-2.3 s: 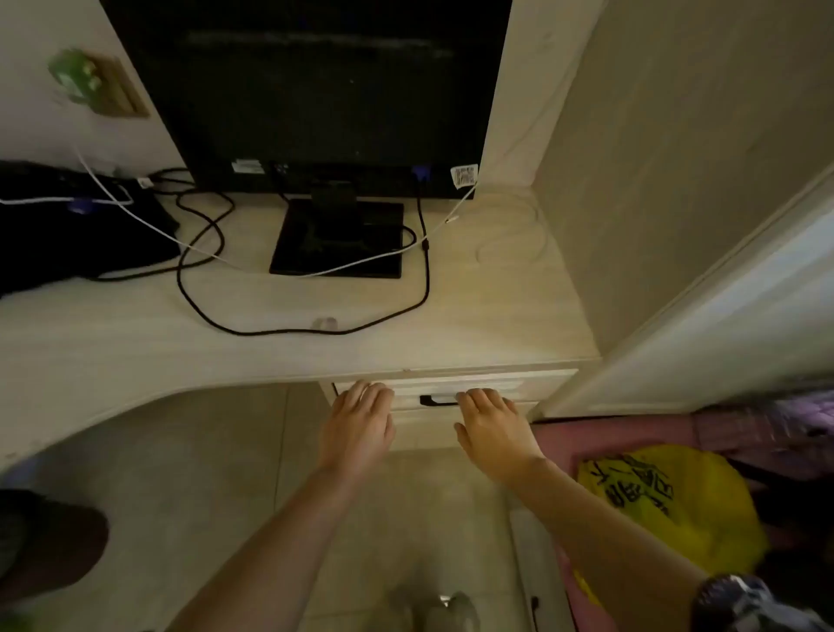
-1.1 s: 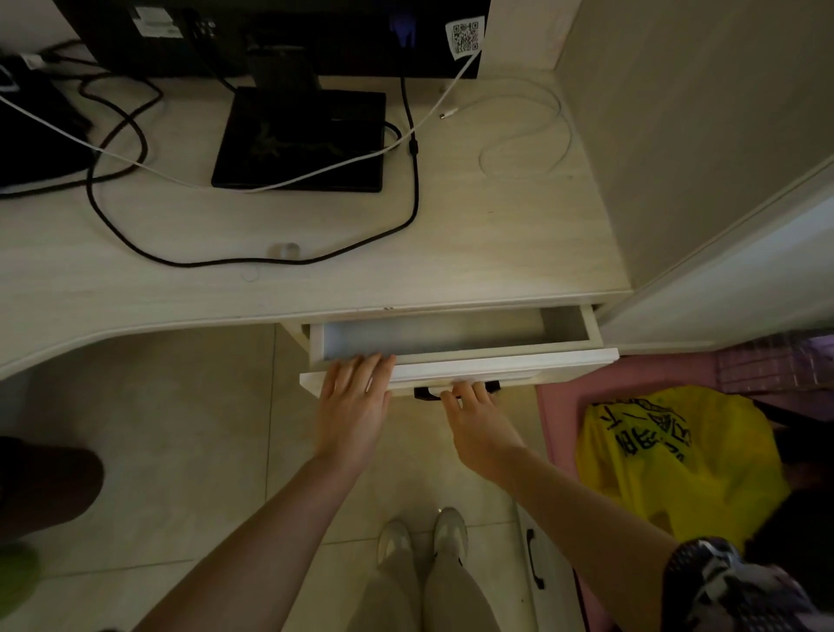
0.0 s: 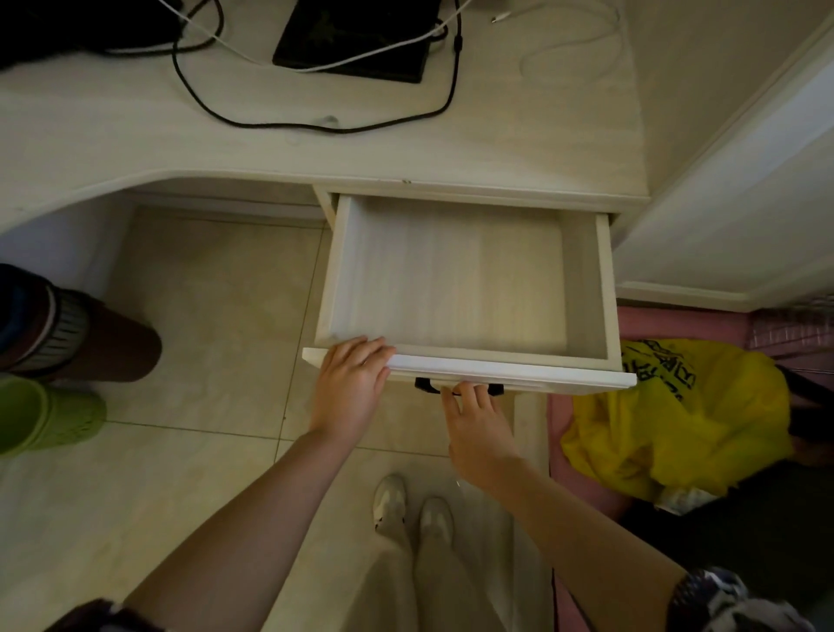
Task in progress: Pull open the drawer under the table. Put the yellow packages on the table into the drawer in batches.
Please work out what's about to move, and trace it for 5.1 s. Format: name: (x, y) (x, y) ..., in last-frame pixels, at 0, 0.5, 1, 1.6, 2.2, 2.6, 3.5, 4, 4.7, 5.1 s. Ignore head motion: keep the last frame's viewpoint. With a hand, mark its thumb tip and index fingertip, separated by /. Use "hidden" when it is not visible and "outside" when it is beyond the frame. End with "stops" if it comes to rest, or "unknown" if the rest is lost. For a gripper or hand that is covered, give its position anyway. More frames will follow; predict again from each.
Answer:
left hand: (383, 369)/(387, 351) (380, 396)/(386, 378) (347, 421)/(349, 383) (38, 479)/(23, 443) outside outside outside outside outside outside
right hand: (468, 463)/(459, 411) (455, 465)/(446, 408) (443, 426)/(434, 387) (140, 412)/(153, 381) outside outside outside outside outside outside

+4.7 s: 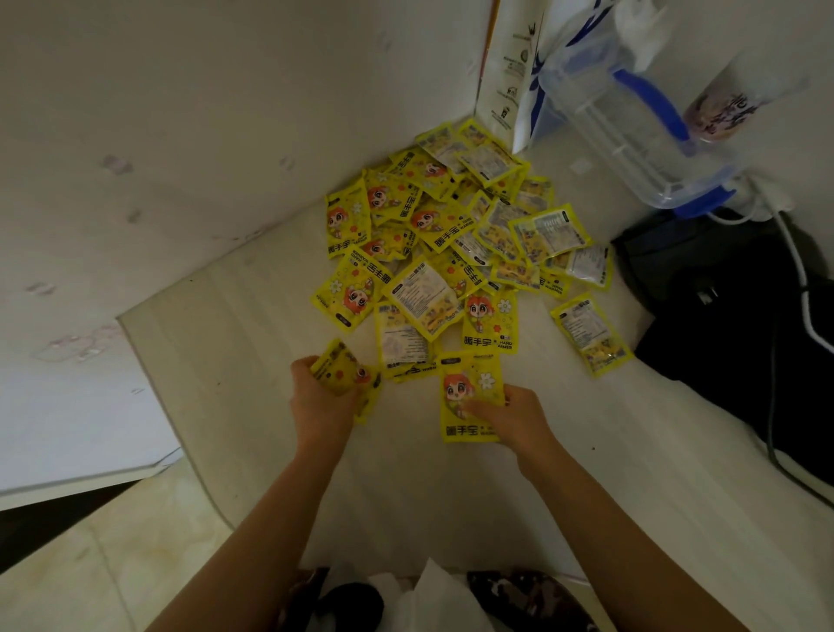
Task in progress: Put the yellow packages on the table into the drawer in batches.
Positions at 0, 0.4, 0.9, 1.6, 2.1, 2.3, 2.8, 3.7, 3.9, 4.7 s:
bunch of yellow packets: (347, 377) (338, 288) (351, 289) (331, 321) (403, 310) (417, 309) (433, 311) (418, 368) (427, 386) (422, 526)
bunch of yellow packets: (470, 395) (505, 317) (496, 302) (504, 334) (588, 333) (597, 326) (590, 330) (585, 350) (581, 373) outside
left hand: (365, 379)/(324, 359) (349, 298)/(325, 273) (348, 294)/(327, 273) (330, 323)/(307, 312) (400, 310)/(394, 306) (419, 310)/(415, 309) (441, 304)/(422, 315) (409, 361)/(407, 360) (418, 379)/(416, 378) (417, 511)/(415, 508)
right hand: (457, 405)/(463, 395) (491, 321)/(498, 321) (488, 307)/(525, 302) (495, 336)/(535, 324) (585, 335)/(593, 325) (595, 332)/(601, 315) (587, 332)/(602, 327) (583, 347)/(593, 330) (577, 373)/(589, 357) (544, 630)/(564, 619)

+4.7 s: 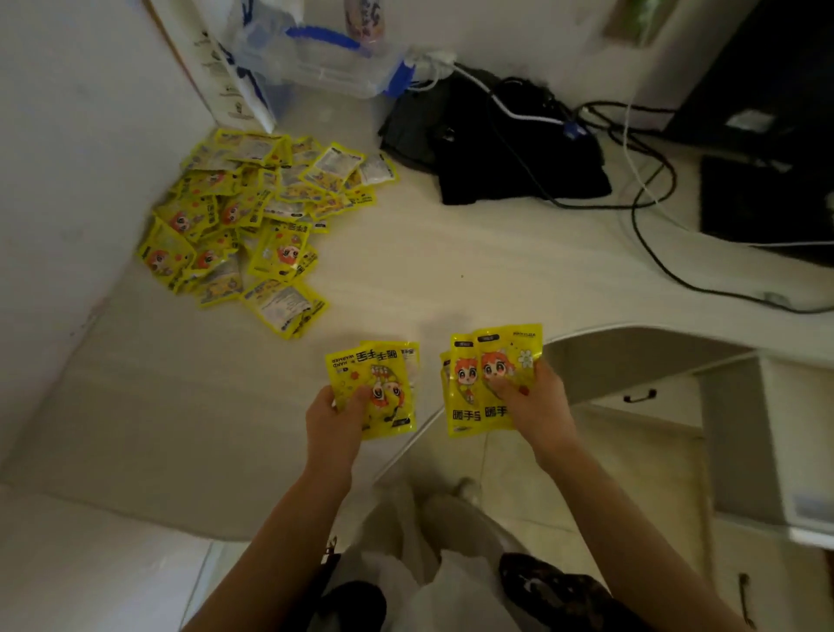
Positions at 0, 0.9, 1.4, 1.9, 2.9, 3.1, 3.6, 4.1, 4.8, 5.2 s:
bunch of yellow packets: (374, 388) outside outside outside (798, 464) (783, 471) (792, 476) stops
bunch of yellow packets: (493, 378) outside outside outside outside outside (827, 476) stops
left hand: (365, 386)/(364, 387) (710, 628)/(710, 623) outside outside (794, 460)/(777, 459) (775, 471)/(763, 468) (790, 483)/(774, 476) outside (722, 611)/(697, 589) (566, 596)/(547, 574)
right hand: (490, 378)/(499, 365) outside outside outside outside outside outside outside (802, 550)/(766, 525) (657, 514)/(630, 494)

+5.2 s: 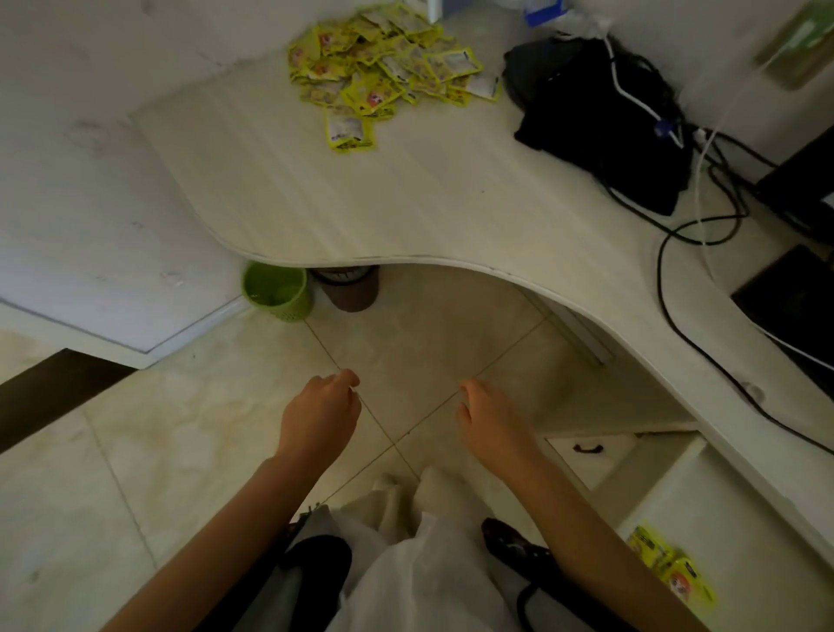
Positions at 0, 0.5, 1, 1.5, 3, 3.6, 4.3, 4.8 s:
bunch of yellow packets: (349, 129) (349, 129) (349, 129) (350, 128) (338, 141) (337, 137) (296, 56) (297, 43)
bunch of yellow packets: (371, 93) (371, 93) (371, 93) (371, 93) (446, 62) (449, 70) (414, 9) (385, 37)
left hand: (353, 384)/(356, 373) (341, 241)/(343, 241) (332, 139)/(332, 138) (336, 107)/(319, 104) (341, 128)/(328, 134) (339, 128)/(325, 131) (303, 56)/(290, 49) (304, 40)/(294, 42)
right hand: (462, 394)/(460, 381) (425, 231)/(422, 226) (404, 128)/(403, 125) (387, 91)/(375, 85) (441, 55)/(450, 53) (441, 62)/(454, 55) outside (376, 14)/(383, 31)

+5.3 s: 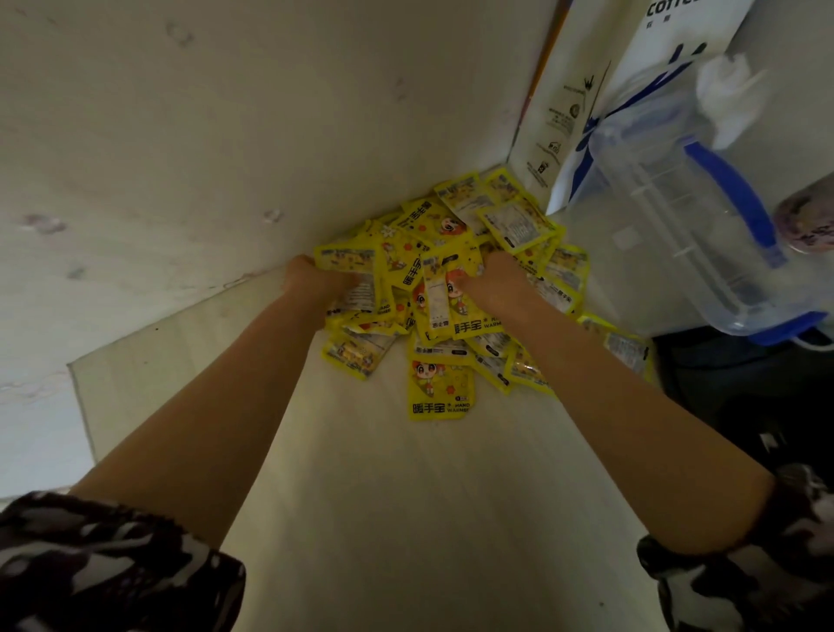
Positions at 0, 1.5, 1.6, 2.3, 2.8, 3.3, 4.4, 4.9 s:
bunch of yellow packets: (354, 281) (358, 586) (341, 607) outside outside outside outside outside
bunch of yellow packets: (451, 295) (489, 609) outside outside outside outside outside outside
left hand: (370, 275)/(333, 268) (360, 580)/(343, 563) (347, 601)/(328, 585) outside outside outside outside outside
right hand: (452, 268)/(472, 271) (502, 622)/(509, 608) outside outside outside outside outside outside

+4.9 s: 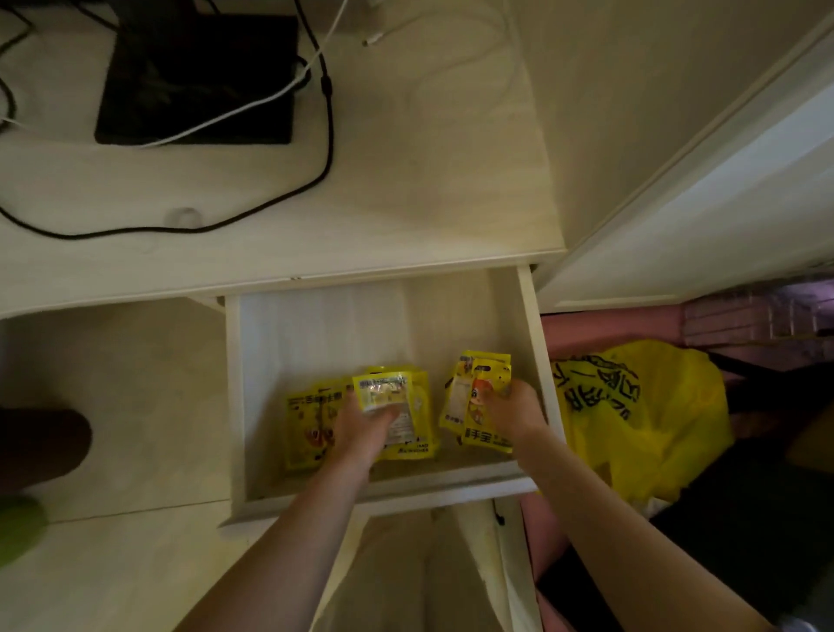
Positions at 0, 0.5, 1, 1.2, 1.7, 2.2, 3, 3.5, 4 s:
bunch of yellow packets: (394, 412) (397, 408) (416, 416) (416, 416) (416, 416) (416, 416) hidden hidden hidden
left hand: (405, 401)/(369, 390) (397, 405)/(369, 389) (347, 441)/(341, 423) (328, 466)/(325, 452) outside/(200, 602) outside outside outside outside
right hand: (483, 382)/(477, 393) (487, 405)/(487, 402) (489, 424)/(491, 414) (480, 437)/(479, 416) (300, 552)/(301, 515) outside outside outside outside

